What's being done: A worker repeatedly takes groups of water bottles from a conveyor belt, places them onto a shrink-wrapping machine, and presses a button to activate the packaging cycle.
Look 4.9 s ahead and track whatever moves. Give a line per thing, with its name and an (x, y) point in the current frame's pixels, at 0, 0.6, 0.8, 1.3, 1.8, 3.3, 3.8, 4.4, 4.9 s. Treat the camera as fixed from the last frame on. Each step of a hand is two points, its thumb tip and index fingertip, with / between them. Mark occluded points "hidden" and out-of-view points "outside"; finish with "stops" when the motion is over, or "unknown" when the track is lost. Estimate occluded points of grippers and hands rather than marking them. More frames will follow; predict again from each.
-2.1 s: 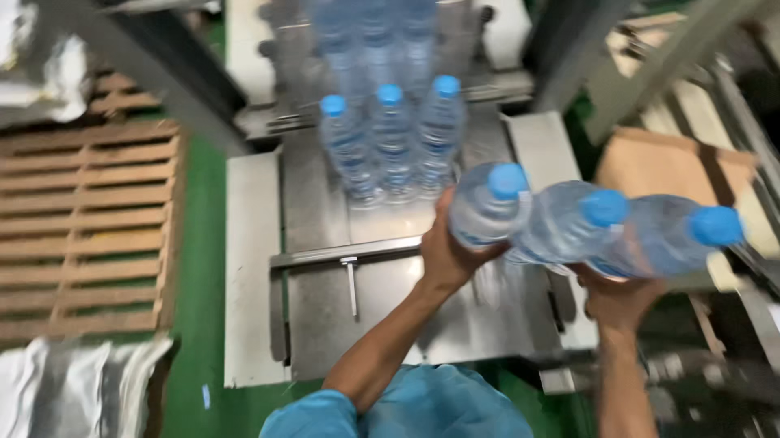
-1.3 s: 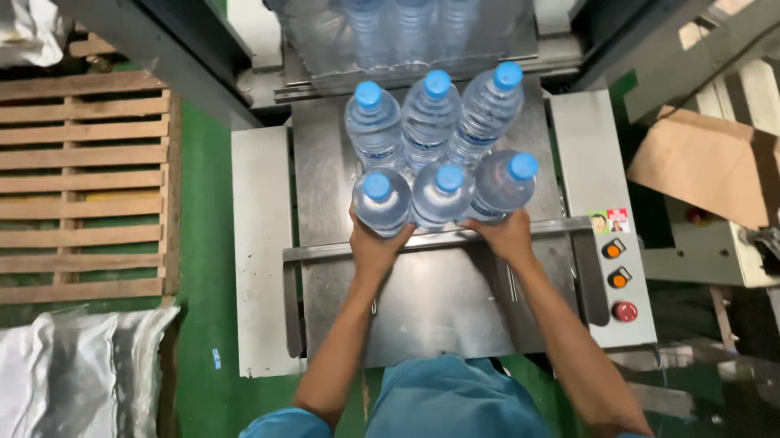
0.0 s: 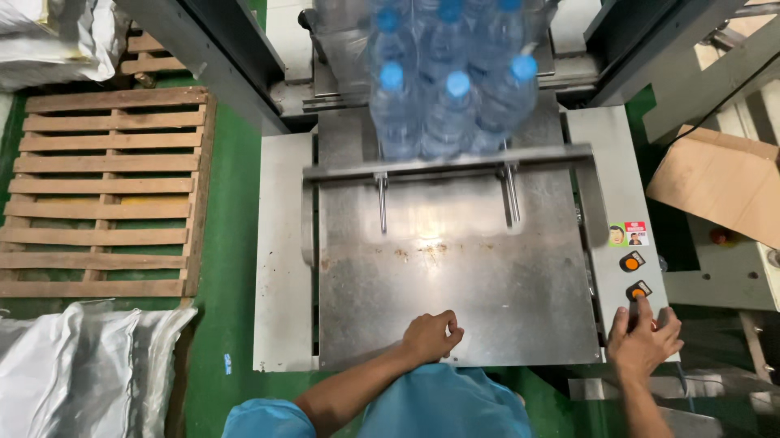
three blue-capped water bottles: hidden hidden hidden hidden outside outside outside (612, 188) (468, 142)
left hand: (461, 336)/(455, 340) (460, 333)/(454, 338) (457, 334)/(451, 338) (499, 337)/(481, 334) outside outside outside (545, 226)/(487, 178) (442, 182)/(385, 158)
right hand: (625, 312)/(644, 299) (622, 312)/(641, 298) (624, 316)/(639, 301) (623, 396)/(621, 385) outside outside unknown

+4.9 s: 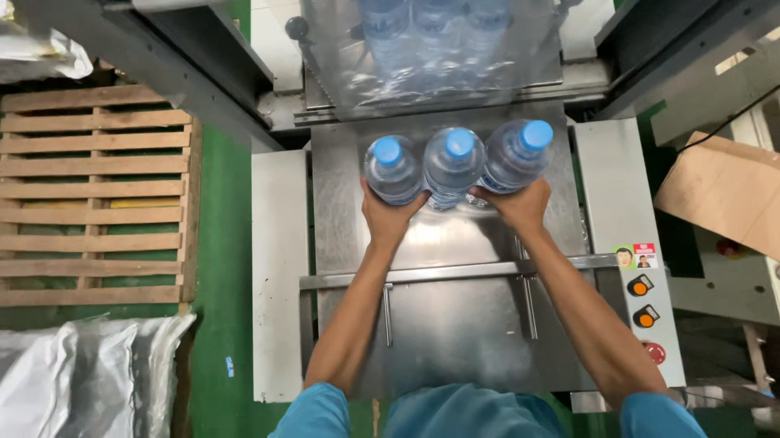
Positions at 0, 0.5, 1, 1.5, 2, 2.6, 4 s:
three blue-capped water bottles: (453, 167) (458, 192) stops
left hand: (429, 200)/(369, 173) (423, 221)/(364, 188) (531, 388)/(523, 382) unknown
right hand: (475, 200)/(509, 170) (498, 228)/(548, 184) outside/(634, 427) outside outside outside outside

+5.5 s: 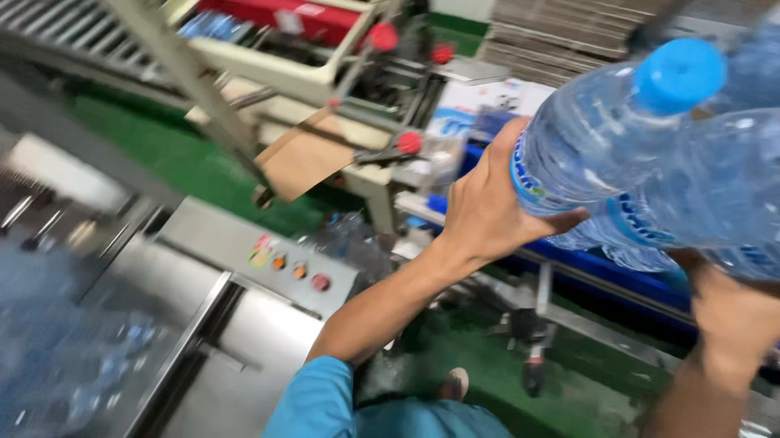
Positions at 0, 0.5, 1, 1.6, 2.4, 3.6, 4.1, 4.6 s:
three blue-capped water bottles: (676, 189) (259, 288) (146, 389) outside stops
three blue-capped water bottles: hidden hidden hidden hidden hidden outside (708, 246) (497, 234)
left hand: (582, 225)/(531, 127) (247, 337)/(182, 296) outside outside (305, 389)/(301, 364) (599, 277)/(548, 203) (610, 278)/(567, 201) (425, 296)/(382, 195)
right hand: (667, 243)/(739, 249) (389, 243)/(383, 224) (189, 378)/(197, 338) (230, 348)/(221, 312) (352, 300)/(347, 278) outside (668, 292)/(729, 287) (584, 269)/(600, 259)

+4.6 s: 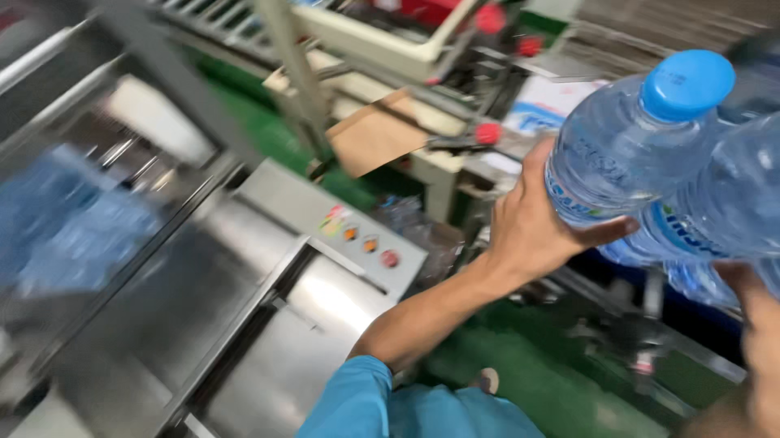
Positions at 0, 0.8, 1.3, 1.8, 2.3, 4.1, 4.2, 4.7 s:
three blue-capped water bottles: (707, 189) (177, 278) (168, 288) (153, 284) stops
three blue-capped water bottles: hidden hidden hidden hidden outside (415, 214) (333, 237) (177, 321)
left hand: (626, 236)/(555, 140) (192, 315)/(137, 330) (195, 320)/(133, 350) (347, 329)/(346, 322) (549, 247)/(550, 234) (389, 264)/(334, 226) (332, 283)/(275, 263) (225, 353)/(164, 376)
right hand: (729, 260)/(748, 253) (246, 282)/(247, 242) (235, 294)/(244, 245) (403, 276)/(408, 250) (745, 424)/(720, 372) (491, 245)/(521, 201) (411, 246)/(430, 212) (268, 310)/(277, 273)

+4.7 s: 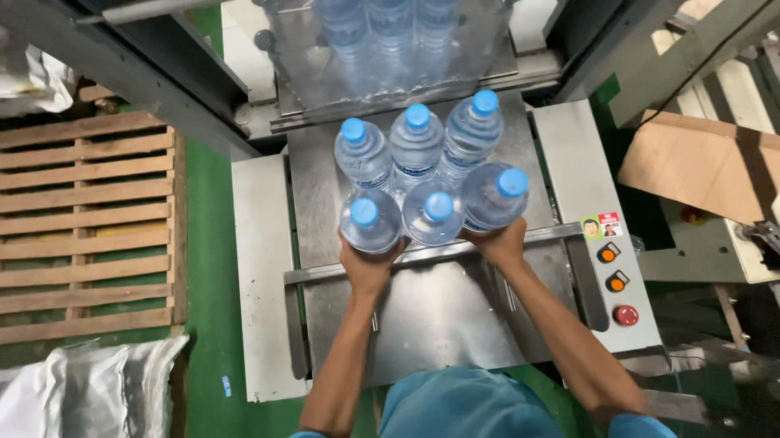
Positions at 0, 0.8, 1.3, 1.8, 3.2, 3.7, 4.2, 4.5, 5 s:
three blue-capped water bottles: hidden hidden hidden hidden outside hidden outside (549, 224) (453, 176)
left hand: (411, 250)/(356, 222) (398, 280)/(363, 262) (549, 374)/(551, 349) (668, 425)/(675, 411) outside outside (689, 364)/(651, 262) (501, 269)/(449, 209) (432, 214)/(380, 181)
right hand: (460, 239)/(487, 211) (607, 267)/(635, 251) (604, 306)/(612, 288) outside outside outside (757, 367)/outside (557, 248)/(599, 215) (473, 202)/(515, 166)

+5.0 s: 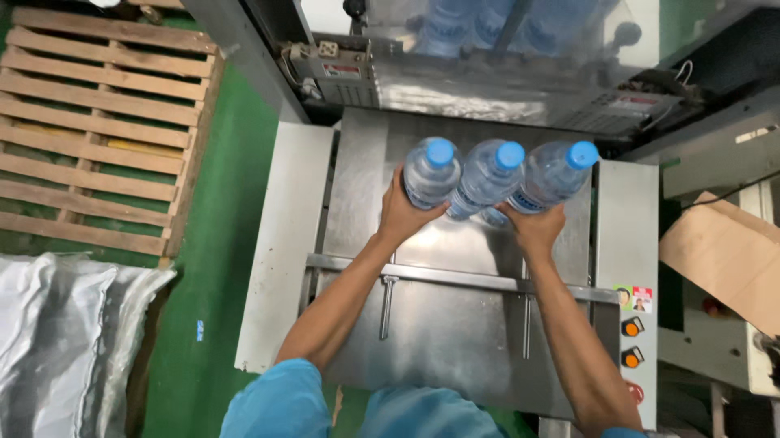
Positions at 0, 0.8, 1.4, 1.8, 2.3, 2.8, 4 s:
three blue-capped water bottles: (487, 176) (498, 157) stops
three blue-capped water bottles: hidden hidden hidden hidden outside outside (505, 236)
left hand: (453, 209)/(409, 160) (535, 356)/(539, 347) outside outside outside outside (458, 270)/(418, 219)
right hand: (495, 209)/(548, 185) (607, 386)/(632, 372) outside outside outside outside (522, 262)/(563, 242)

